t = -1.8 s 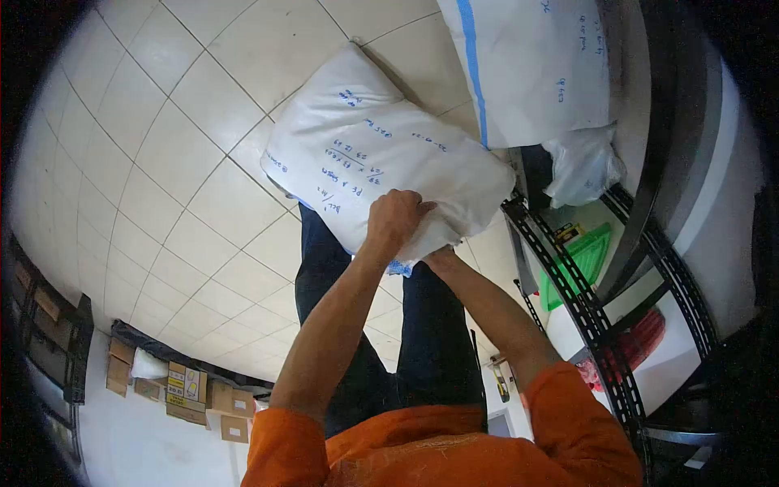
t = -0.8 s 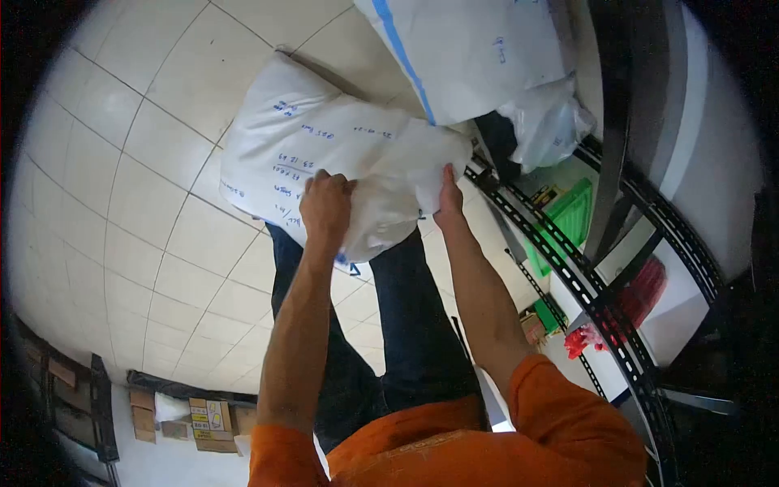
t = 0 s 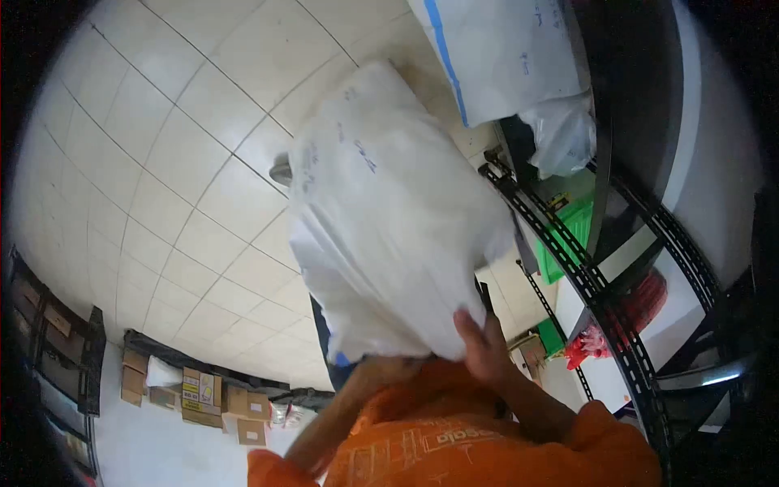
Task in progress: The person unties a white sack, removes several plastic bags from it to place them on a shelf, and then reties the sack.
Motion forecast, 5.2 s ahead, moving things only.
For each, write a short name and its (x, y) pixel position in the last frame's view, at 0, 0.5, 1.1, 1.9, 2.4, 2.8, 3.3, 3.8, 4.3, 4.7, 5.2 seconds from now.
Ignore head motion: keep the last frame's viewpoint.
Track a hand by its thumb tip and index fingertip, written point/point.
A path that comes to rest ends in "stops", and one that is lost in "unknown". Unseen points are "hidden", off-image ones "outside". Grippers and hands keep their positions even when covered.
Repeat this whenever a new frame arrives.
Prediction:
white woven sack with blue ties: (389, 213) (320, 159) (401, 182) (403, 196) (439, 206) (450, 208) (456, 206) (454, 203) (450, 202) stops
left hand: (426, 342)/(425, 331) (356, 210)/(363, 196) (447, 270)/(445, 258) (437, 276)/(434, 268) (455, 278)/(442, 271) (469, 279)/(463, 278) (464, 264)/(460, 260) (463, 265)/(461, 261) (459, 266)/(458, 260) (460, 262)/(458, 254) (455, 262)/(457, 253)
right hand: (459, 301)/(460, 290) (356, 124)/(358, 132) (445, 259)/(447, 246) (449, 250)/(445, 248) (455, 264)/(449, 269) (466, 260)/(452, 265) (476, 262)/(478, 256) (467, 266)/(469, 260) (464, 266)/(465, 261) (463, 264)/(465, 258) (457, 262)/(458, 257)

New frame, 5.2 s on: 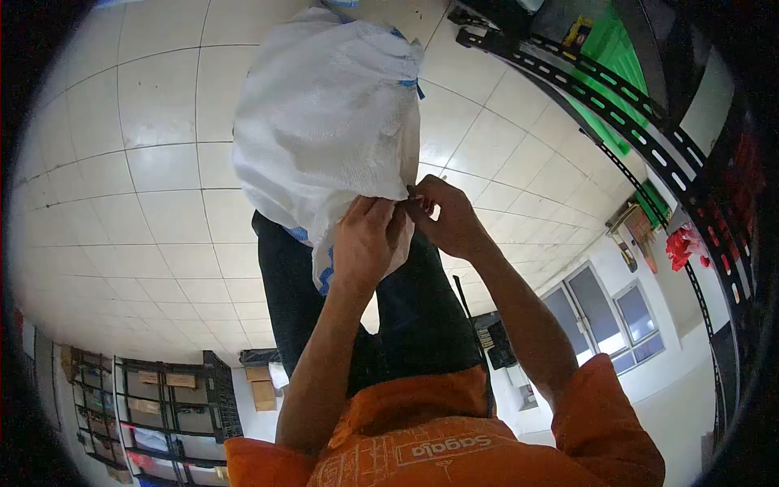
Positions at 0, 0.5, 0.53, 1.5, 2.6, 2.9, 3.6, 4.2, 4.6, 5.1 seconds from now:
white woven sack with blue ties: (329, 128) (333, 125) (331, 125) (329, 127) (334, 122) stops
left hand: (399, 210)/(393, 195) (406, 222)/(399, 207) (406, 222)/(398, 206) (384, 210)/(377, 208) (400, 208)/(396, 206) (399, 212)/(395, 208) (411, 208)/(404, 195) (411, 204)/(397, 187) (412, 204)/(394, 188) (401, 207)/(401, 188)
right hand: (409, 205)/(410, 194) (420, 217)/(414, 208) (419, 217)/(413, 208) (394, 219)/(399, 201) (407, 216)/(412, 195) (406, 221)/(411, 203) (409, 222)/(419, 203) (412, 213)/(420, 204) (414, 215)/(419, 201) (424, 202)/(422, 195)

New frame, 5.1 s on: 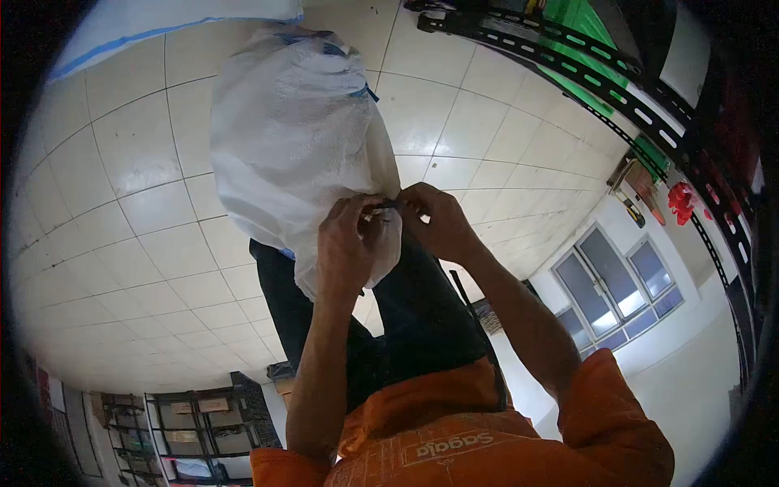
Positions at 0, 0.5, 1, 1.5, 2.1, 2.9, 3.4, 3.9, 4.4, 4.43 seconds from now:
white woven sack with blue ties: (302, 140) (297, 144) (294, 160) (285, 165) (253, 187) (246, 152) (244, 157) stops
left hand: (380, 215)/(376, 196) (375, 217)/(373, 205) (365, 246)/(364, 239) (355, 273)/(351, 273) (330, 327)/(330, 336) (308, 264)/(301, 252) (322, 259)/(321, 248) (330, 251)/(329, 244) (317, 244)/(320, 235) (316, 245)/(319, 236)
right hand: (403, 205)/(400, 198) (395, 212)/(391, 217) (392, 225)/(386, 226) (376, 265)/(361, 236) (340, 314)/(327, 293) (335, 258)/(327, 245) (339, 253)/(337, 236) (345, 251)/(346, 236) (342, 249)/(337, 234) (343, 248)/(337, 234)

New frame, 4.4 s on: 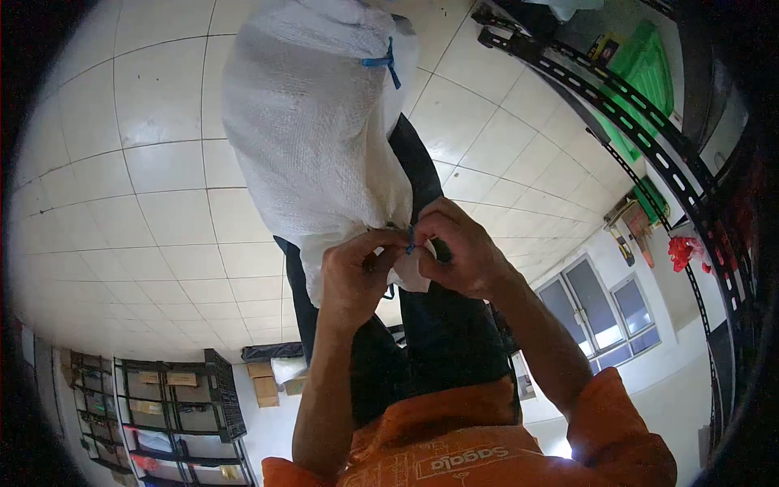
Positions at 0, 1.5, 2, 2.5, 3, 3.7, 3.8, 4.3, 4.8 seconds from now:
white woven sack with blue ties: (319, 128) (309, 121) (298, 122) (295, 125) (310, 130) (308, 132) (306, 131) (303, 127) (301, 128)
left hand: (393, 243)/(398, 234) (395, 246)/(392, 227) (370, 213)/(367, 204) (338, 233)/(333, 226) (385, 275)/(369, 259) (377, 248)/(372, 239) (376, 245)/(372, 238) (376, 237)/(368, 235) (387, 223)/(376, 210)
right hand: (422, 251)/(421, 236) (408, 231)/(402, 229) (398, 210)/(392, 195) (391, 235)/(390, 222) (392, 254)/(379, 232) (398, 246)/(389, 229) (397, 242)/(390, 225) (389, 235)/(390, 221) (397, 191)/(380, 201)

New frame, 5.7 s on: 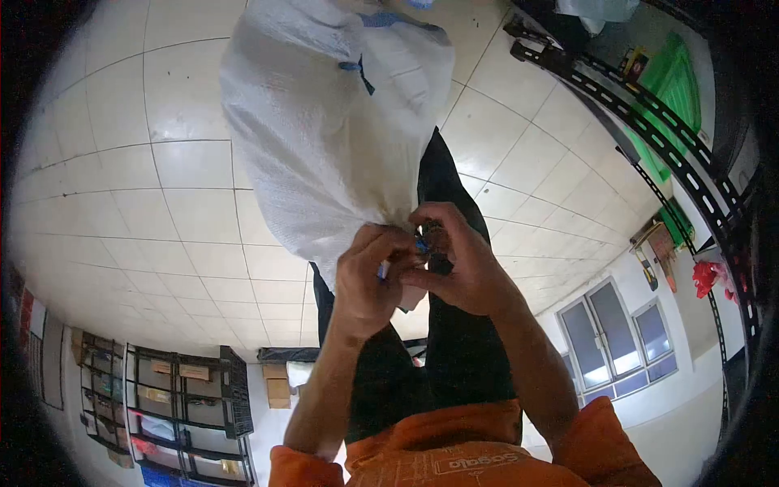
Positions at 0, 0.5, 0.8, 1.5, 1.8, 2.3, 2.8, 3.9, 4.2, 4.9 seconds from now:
white woven sack with blue ties: (335, 131) (325, 121) (324, 121) (327, 137) (328, 138) (333, 133) (339, 125) (310, 123) (307, 121) (300, 121)
left hand: (412, 257)/(412, 242) (313, 178)/(306, 164) (271, 176)/(284, 159) (273, 159)/(251, 138) (350, 74)/(355, 42) (360, 58)/(351, 54) (359, 52)/(352, 54) (315, 195)/(304, 180) (345, 208)/(332, 200) (332, 198)/(330, 188)
right hand: (409, 268)/(419, 215) (362, 174)/(393, 140) (328, 177)/(352, 169) (337, 78)/(346, 71) (379, 61)/(374, 55) (388, 56)/(383, 54) (389, 59)/(405, 36) (358, 207)/(353, 190) (366, 201)/(359, 187) (350, 201)/(342, 176)

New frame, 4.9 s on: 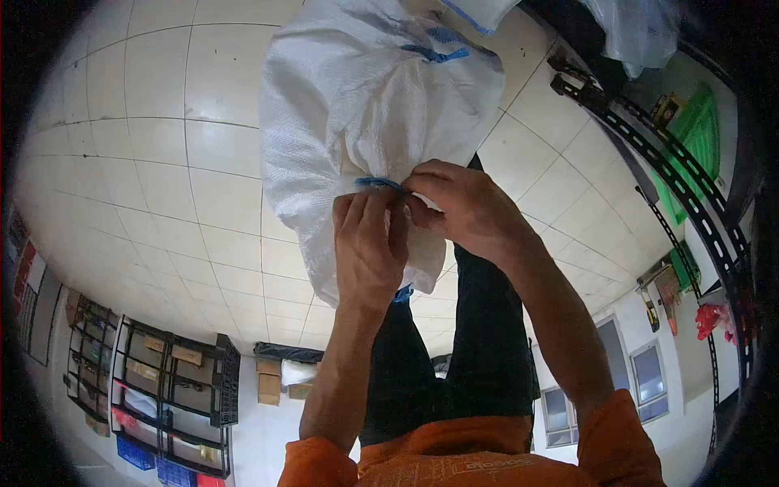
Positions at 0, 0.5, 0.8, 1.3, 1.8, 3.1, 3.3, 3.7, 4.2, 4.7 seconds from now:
white woven sack with blue ties: (375, 122) (374, 122) (372, 121) (373, 118) (369, 114) (362, 115) stops
left hand: (397, 203)/(396, 193) (398, 201)/(395, 193) (394, 202)/(389, 190) (385, 205)/(379, 199) (375, 196)/(371, 187) (370, 191)/(364, 177) (371, 194)/(364, 181) (372, 198)/(369, 182) (368, 201)/(362, 186) (365, 188)/(357, 179)
right hand: (412, 209)/(407, 183) (413, 202)/(412, 184) (412, 198)/(408, 186) (398, 198)/(397, 186) (390, 188)/(389, 176) (380, 182)/(385, 168) (380, 188)/(386, 175) (379, 186)/(380, 185) (376, 187)/(381, 180) (389, 188)/(395, 179)

